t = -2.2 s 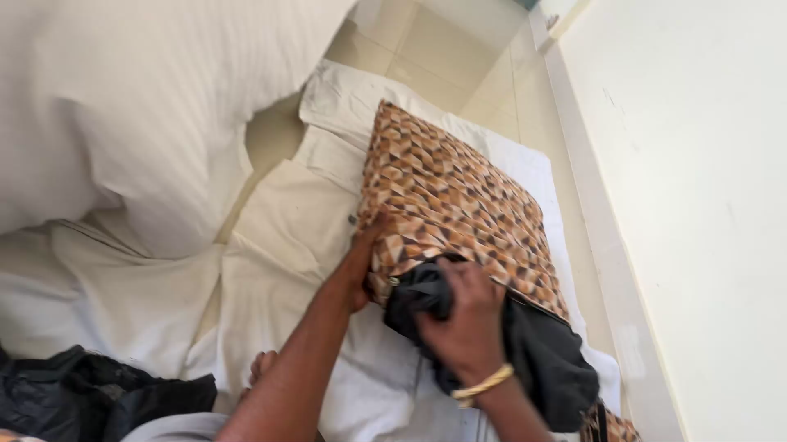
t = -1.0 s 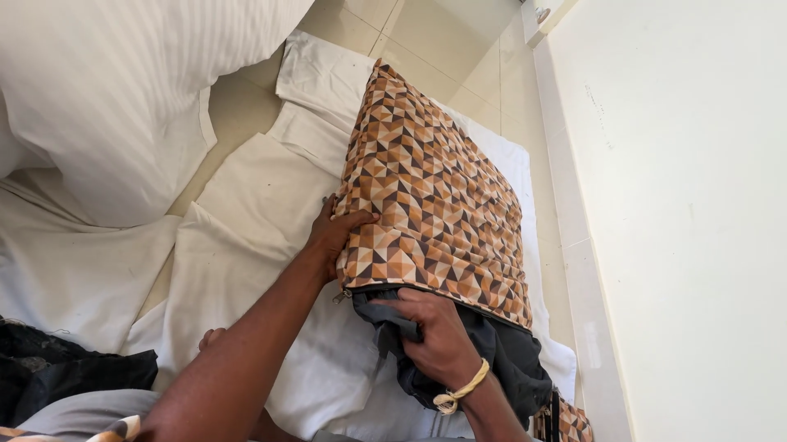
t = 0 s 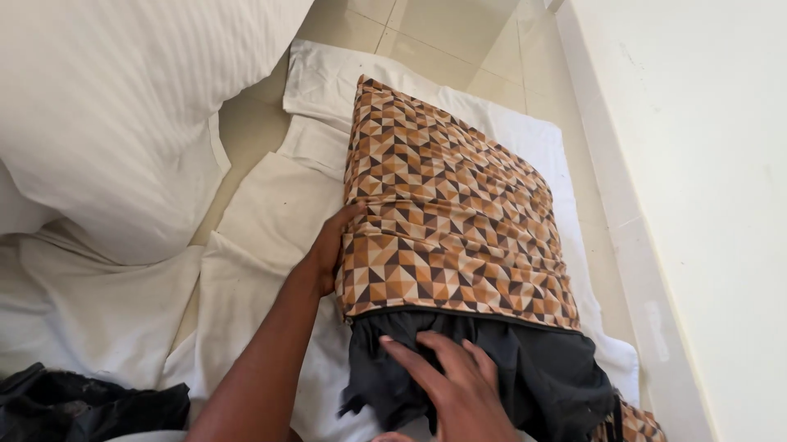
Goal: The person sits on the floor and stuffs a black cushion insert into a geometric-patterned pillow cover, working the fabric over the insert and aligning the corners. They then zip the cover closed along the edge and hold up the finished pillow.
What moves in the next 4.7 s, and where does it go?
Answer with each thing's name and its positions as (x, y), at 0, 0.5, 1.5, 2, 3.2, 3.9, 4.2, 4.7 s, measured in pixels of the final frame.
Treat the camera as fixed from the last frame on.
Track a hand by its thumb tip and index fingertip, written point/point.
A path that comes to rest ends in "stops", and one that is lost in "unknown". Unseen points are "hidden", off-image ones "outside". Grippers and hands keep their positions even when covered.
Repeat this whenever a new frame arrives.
geometric-patterned pillow cover: (449, 219) (448, 218) (438, 215) (433, 187) (450, 211) (441, 212) (456, 216) (429, 209)
black cushion insert: (498, 374) (486, 372) (481, 367) (459, 341) (448, 373) (454, 370) (438, 362) (430, 345)
left hand: (363, 205)/(371, 218) (366, 202)/(342, 206) (328, 168)/(324, 177) (334, 122)/(322, 127) (536, 385)/(553, 331) outside/(596, 368) (547, 415)/(575, 388) (564, 400)/(581, 383)
right hand: (382, 424)/(394, 343) (410, 305)/(363, 317) (390, 332)/(372, 343) (388, 351)/(372, 396) (538, 300)/(563, 302) (536, 283)/(523, 288) (556, 280)/(520, 282) (536, 262)/(513, 269)

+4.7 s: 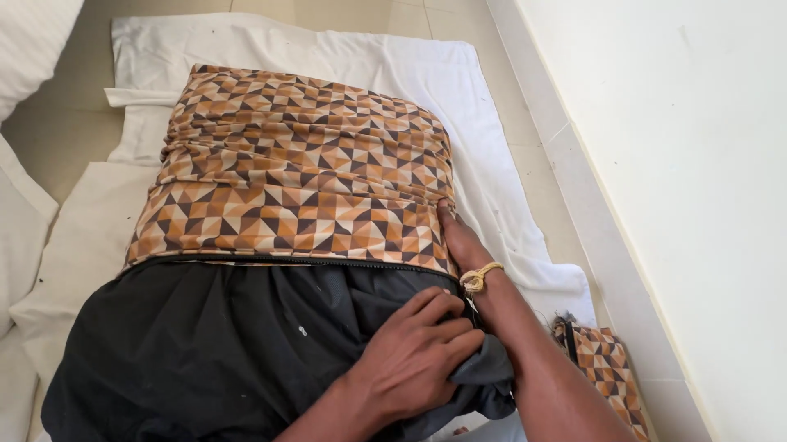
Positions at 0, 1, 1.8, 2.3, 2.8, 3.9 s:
geometric-patterned pillow cover: (307, 174) (284, 159) (271, 182) (269, 184) (267, 176) (276, 159)
black cushion insert: (271, 356) (255, 334) (268, 376) (242, 419) (293, 400) (282, 410)
left hand: (455, 367)/(471, 342) (445, 388)/(462, 317) (160, 275)/(111, 247) (104, 268)/(120, 285) (143, 248)/(165, 259) (191, 220)/(141, 204)
right hand: (443, 198)/(432, 211) (426, 209)/(426, 212) (338, 309)/(353, 266) (60, 407)/(182, 318) (151, 396)/(204, 283) outside/(144, 392)

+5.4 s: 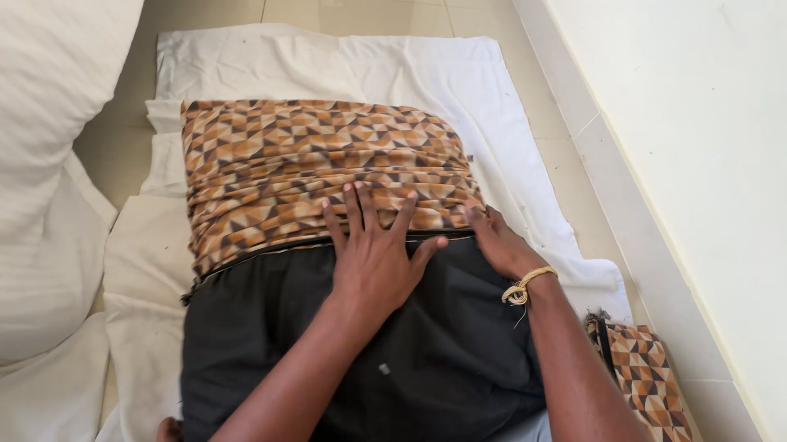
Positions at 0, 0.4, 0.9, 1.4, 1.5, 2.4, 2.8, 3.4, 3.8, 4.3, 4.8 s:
geometric-patterned pillow cover: (323, 176) (313, 177) (307, 183) (308, 184) (304, 177) (294, 179) (298, 177) (301, 168) (301, 168) (281, 178) (294, 173)
black cushion insert: (363, 344) (351, 346) (351, 343) (353, 339) (348, 339) (343, 334) (329, 339) (318, 337) (318, 338) (315, 355) (310, 352)
left hand: (442, 239)/(408, 186) (457, 216)/(455, 190) (439, 195)/(438, 182) (462, 202)/(472, 185) (492, 221)/(489, 202) (453, 191)/(459, 179) (459, 212)/(463, 195) (203, 191)/(166, 195) (175, 194)/(185, 203) (159, 188)/(175, 193) (152, 148)/(173, 173)
right hand: (466, 212)/(489, 208) (460, 228)/(470, 227) (452, 259)/(490, 256) (459, 275)/(480, 274) (457, 272)/(476, 262) (458, 274)/(477, 266) (465, 281)/(478, 266) (431, 249)/(432, 203) (197, 316)/(253, 282) (193, 339)/(244, 286) (216, 325)/(245, 310)

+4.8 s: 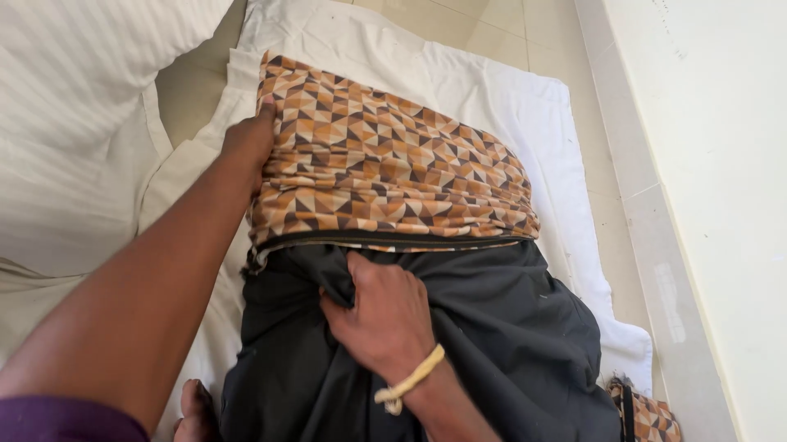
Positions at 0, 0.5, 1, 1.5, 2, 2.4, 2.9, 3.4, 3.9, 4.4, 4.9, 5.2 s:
geometric-patterned pillow cover: (387, 162) (387, 159) (391, 158) (391, 168) (392, 175) (403, 168) (390, 164) (399, 169) (386, 169) (393, 157) (381, 167) (374, 174)
black cushion insert: (412, 346) (409, 334) (421, 320) (430, 335) (433, 360) (439, 348) (425, 354) (435, 368) (425, 356) (415, 352) (406, 337) (404, 325)
left hand: (271, 98)/(272, 127) (260, 85)/(244, 107) (265, 59)/(248, 69) (269, 92)/(264, 117) (257, 150)/(252, 157) (268, 117)/(260, 124) (268, 183)/(252, 195) (264, 183)/(266, 192) (246, 167)/(252, 175) (351, 205)/(302, 179) (565, 303)/(556, 288) (592, 310)/(568, 277)
right hand: (322, 293)/(351, 286) (339, 309)/(349, 299) (363, 309)/(373, 300) (360, 304)/(365, 301) (367, 327)/(370, 317) (387, 331)/(389, 328) (322, 318)/(359, 298) (304, 304)/(342, 281) (338, 322)/(337, 311) (468, 236)/(452, 230) (539, 216)/(529, 233) (544, 223)/(530, 233)

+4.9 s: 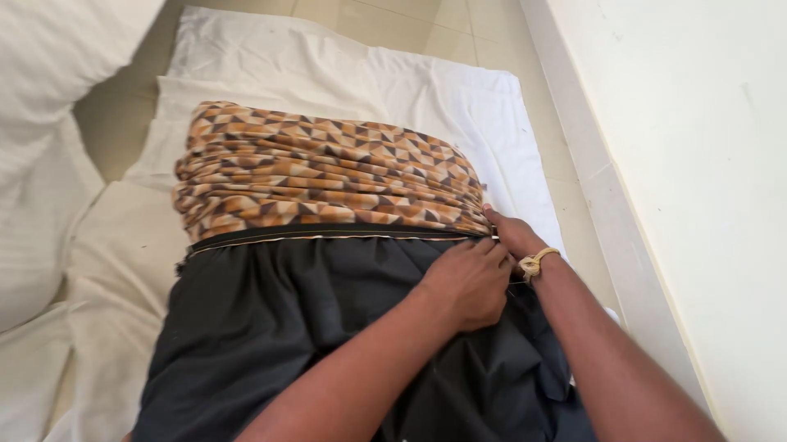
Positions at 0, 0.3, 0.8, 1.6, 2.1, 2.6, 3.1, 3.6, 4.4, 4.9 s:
geometric-patterned pillow cover: (330, 174) (319, 182) (311, 191) (317, 195) (312, 207) (323, 197) (317, 199) (325, 198) (320, 197) (330, 199)
black cushion insert: (350, 341) (347, 330) (346, 321) (334, 319) (326, 330) (332, 338) (321, 327) (327, 327) (319, 332) (322, 326)
left hand: (499, 291)/(492, 277) (523, 295)/(504, 265) (515, 309)/(502, 288) (530, 320)/(509, 302) (526, 333)/(507, 317) (518, 322)/(501, 303) (507, 323)/(493, 308) (504, 323)/(491, 309) (503, 317)/(488, 307) (500, 317)/(488, 306)
right hand: (485, 208)/(478, 225) (485, 214)/(474, 226) (485, 208)/(474, 220) (494, 184)/(490, 195) (485, 182)/(483, 189) (487, 207)/(484, 213) (481, 179)/(480, 188) (482, 172)/(479, 178) (481, 176)/(479, 185) (472, 166)/(474, 177)

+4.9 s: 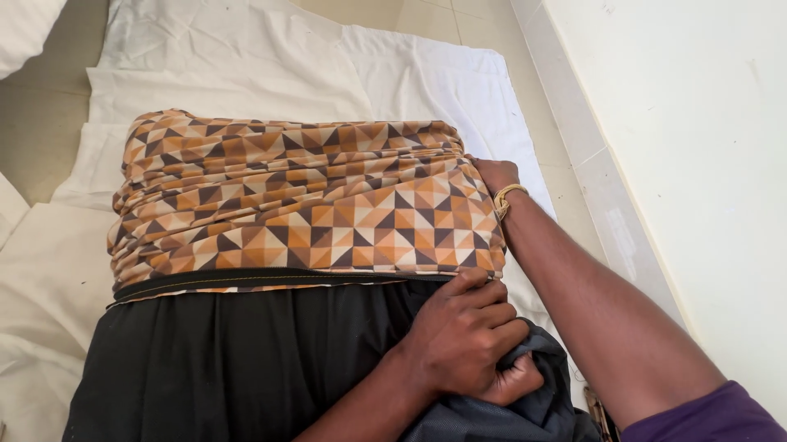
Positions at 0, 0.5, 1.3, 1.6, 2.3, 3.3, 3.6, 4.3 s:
geometric-patterned pillow cover: (307, 199) (298, 202) (301, 183) (303, 189) (297, 188) (300, 200) (295, 188) (284, 181)
black cushion insert: (307, 366) (302, 377) (310, 364) (314, 378) (319, 375) (342, 379) (356, 389) (345, 412)
left hand: (516, 354)/(501, 341) (516, 350)/(496, 335) (518, 348)/(503, 337) (519, 348)/(503, 334) (519, 349)/(506, 331) (285, 297)/(279, 271) (219, 288)/(207, 256) (177, 296)/(187, 260)
right hand: (466, 156)/(467, 168) (484, 199)/(477, 204) (474, 159)/(474, 169) (492, 181)/(477, 188) (479, 183)/(476, 194) (420, 303)/(477, 229) (409, 313)/(415, 260) (163, 363)/(217, 293)

